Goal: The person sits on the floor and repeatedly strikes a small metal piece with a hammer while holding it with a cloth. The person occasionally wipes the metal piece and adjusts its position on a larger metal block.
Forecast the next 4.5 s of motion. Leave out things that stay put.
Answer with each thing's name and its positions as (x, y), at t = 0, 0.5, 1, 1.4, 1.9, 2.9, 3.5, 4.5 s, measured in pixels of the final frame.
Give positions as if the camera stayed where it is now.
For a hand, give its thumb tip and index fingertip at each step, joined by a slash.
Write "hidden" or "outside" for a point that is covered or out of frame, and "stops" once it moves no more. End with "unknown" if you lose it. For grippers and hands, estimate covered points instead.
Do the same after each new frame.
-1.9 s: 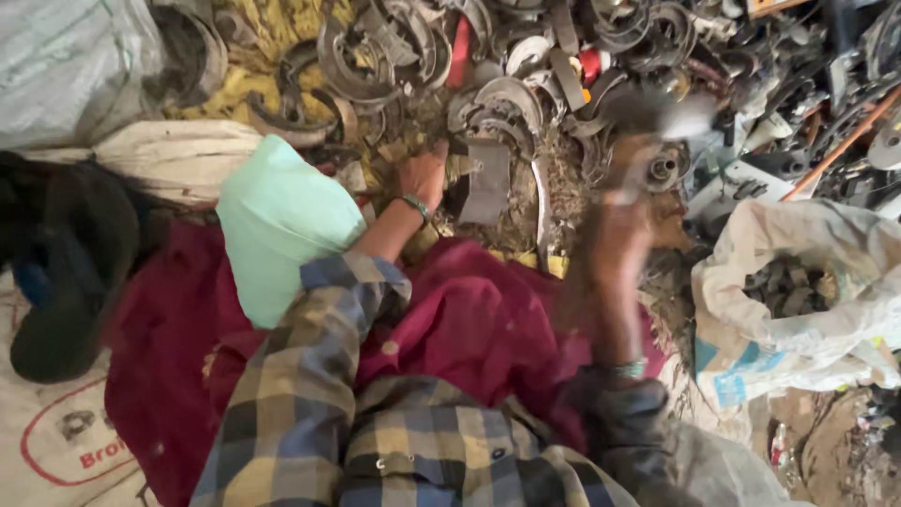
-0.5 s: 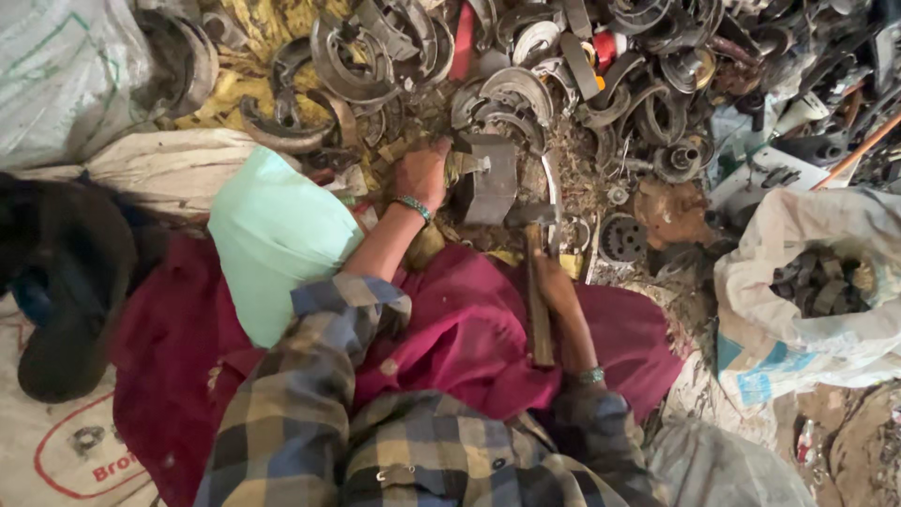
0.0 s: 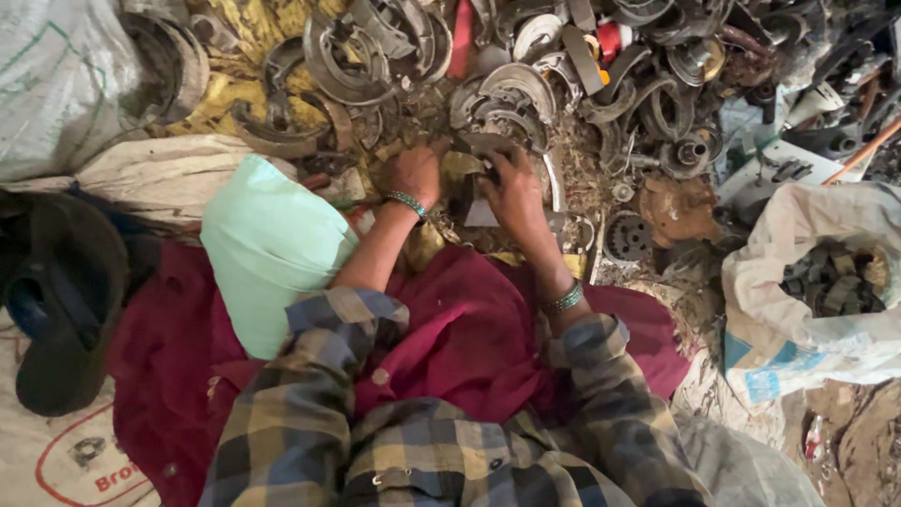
wooden-handled hammer: (552, 228) (552, 228) (552, 228) (552, 228) hidden hidden (560, 275) (577, 206)
olive-green rag: (456, 168) (461, 162) (467, 153) (473, 150) (470, 155) (464, 156) (457, 177) (455, 161)
curved metal brake shoe: (472, 163) (481, 165) (486, 155) (493, 154) (490, 157) (484, 152) (475, 163) (465, 150)
dark brake lining fragment: (487, 145) (529, 174) (582, 204) (774, 210) hidden hidden hidden hidden
dark brake lining fragment: hidden hidden hidden hidden (531, 166) (509, 182) hidden hidden
left hand: (431, 159)/(445, 142) (437, 173)/(459, 136) (446, 174)/(459, 133) (454, 173)/(468, 127) (451, 168)/(468, 128) (445, 172)/(451, 139) (453, 207)/(441, 151) (443, 198)/(437, 160)
right hand: (482, 181)/(492, 146) (507, 181)/(506, 166) (590, 213)/(591, 198) (752, 226)/(780, 210) (518, 159)/(506, 156) (529, 170)/(521, 163) (551, 260)/(538, 272) (536, 227)/(567, 208)

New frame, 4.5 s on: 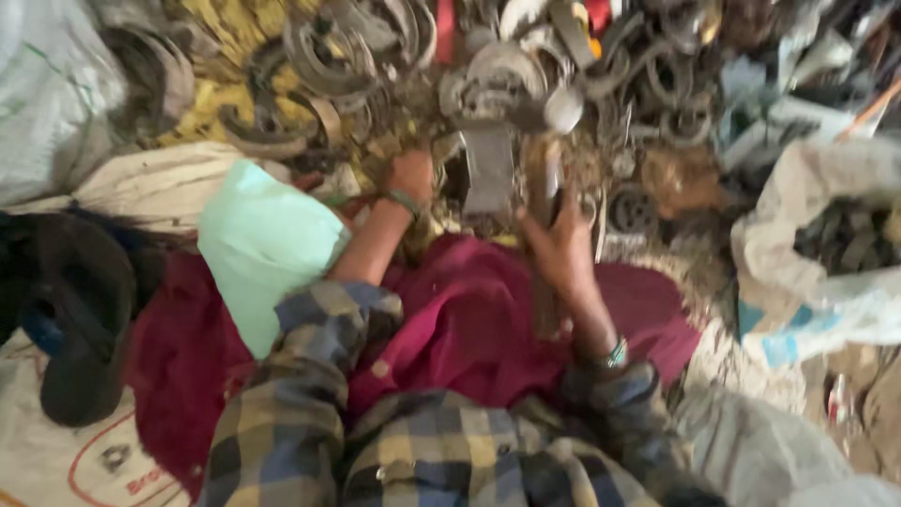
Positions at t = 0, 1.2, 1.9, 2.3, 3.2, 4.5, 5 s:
wooden-handled hammer: (549, 197) (531, 311) stops
olive-green rag: (439, 158) (454, 150) (442, 154) (494, 224) (521, 222) stops
curved metal brake shoe: (448, 145) (456, 121) (415, 125) (479, 197) (185, 43) hidden hidden
curved metal brake shoe: hidden hidden hidden hidden hidden outside (408, 58)
dark brake lining fragment: hidden (498, 186) (675, 233) hidden hidden hidden hidden
left hand: (430, 195)/(421, 157) (440, 181)/(467, 142) (454, 178)/(444, 133) (507, 261)/(513, 196) (210, 62)/(187, 53) (291, 17)/outside (424, 114)/(398, 56)
right hand: (516, 219)/(547, 197) (500, 197)/(514, 163) (693, 227)/(689, 220) (474, 260)/(507, 207) (514, 232)/(519, 214) stops

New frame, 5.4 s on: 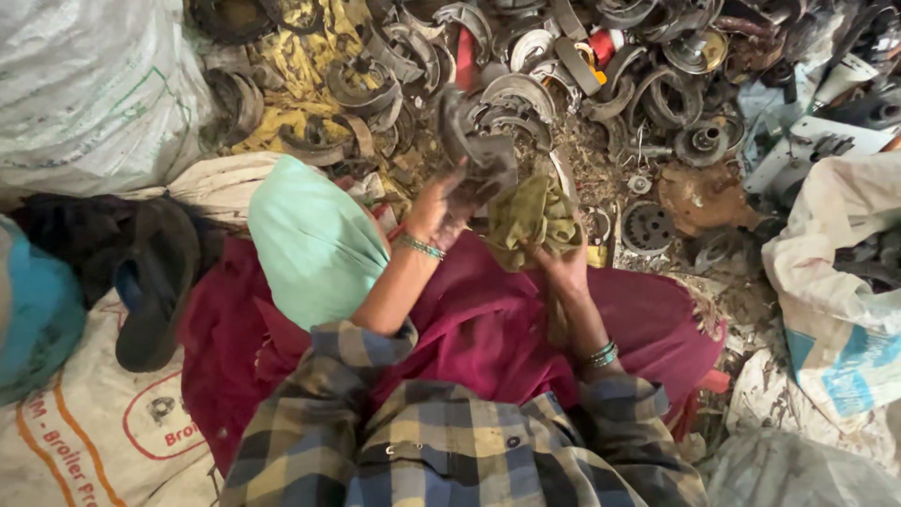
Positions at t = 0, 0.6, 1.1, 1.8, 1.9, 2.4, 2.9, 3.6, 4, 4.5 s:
olive-green rag: (532, 220) (559, 212) (570, 218) (607, 226) (604, 231) (600, 248) (604, 251) (587, 227) (563, 242) (523, 224)
curved metal brake shoe: (459, 134) (555, 221) (570, 231) (635, 199) (628, 208) (626, 220) (605, 218) (576, 201) (548, 199) (490, 183)
left hand: (461, 168)/(474, 160) (542, 231)/(547, 222) (555, 242)/(561, 235) (544, 248)/(536, 238) (495, 239)/(487, 230) (336, 353)/(328, 335) (245, 137)/(241, 130) (554, 269)/(586, 206) (535, 248)/(560, 205) (503, 219)/(505, 197)
right hand: (524, 242)/(546, 211) (527, 249)/(535, 235) (560, 246)/(561, 235) (622, 217)/(631, 210) (619, 221)/(635, 216) (622, 227)/(631, 219) (617, 226)/(626, 219) (580, 219)/(586, 213) (569, 224)/(572, 217) (558, 243)/(550, 226)

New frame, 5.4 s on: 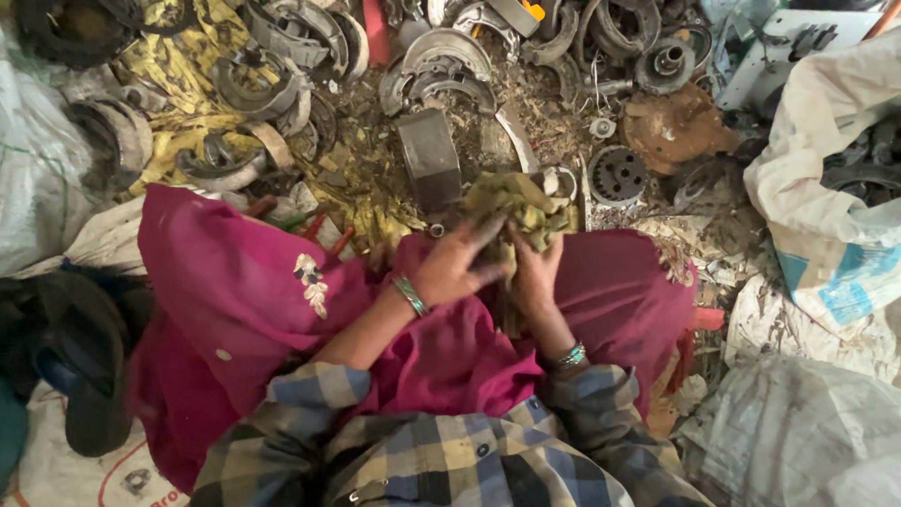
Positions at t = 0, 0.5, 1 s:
olive-green rag: (515, 214) (472, 207) (396, 180)
left hand: (505, 263)/(503, 200) (476, 246)/(461, 181) (406, 201)/(394, 171)
right hand: (513, 230)/(536, 207) (487, 276)/(485, 224) (455, 265)/(463, 221)

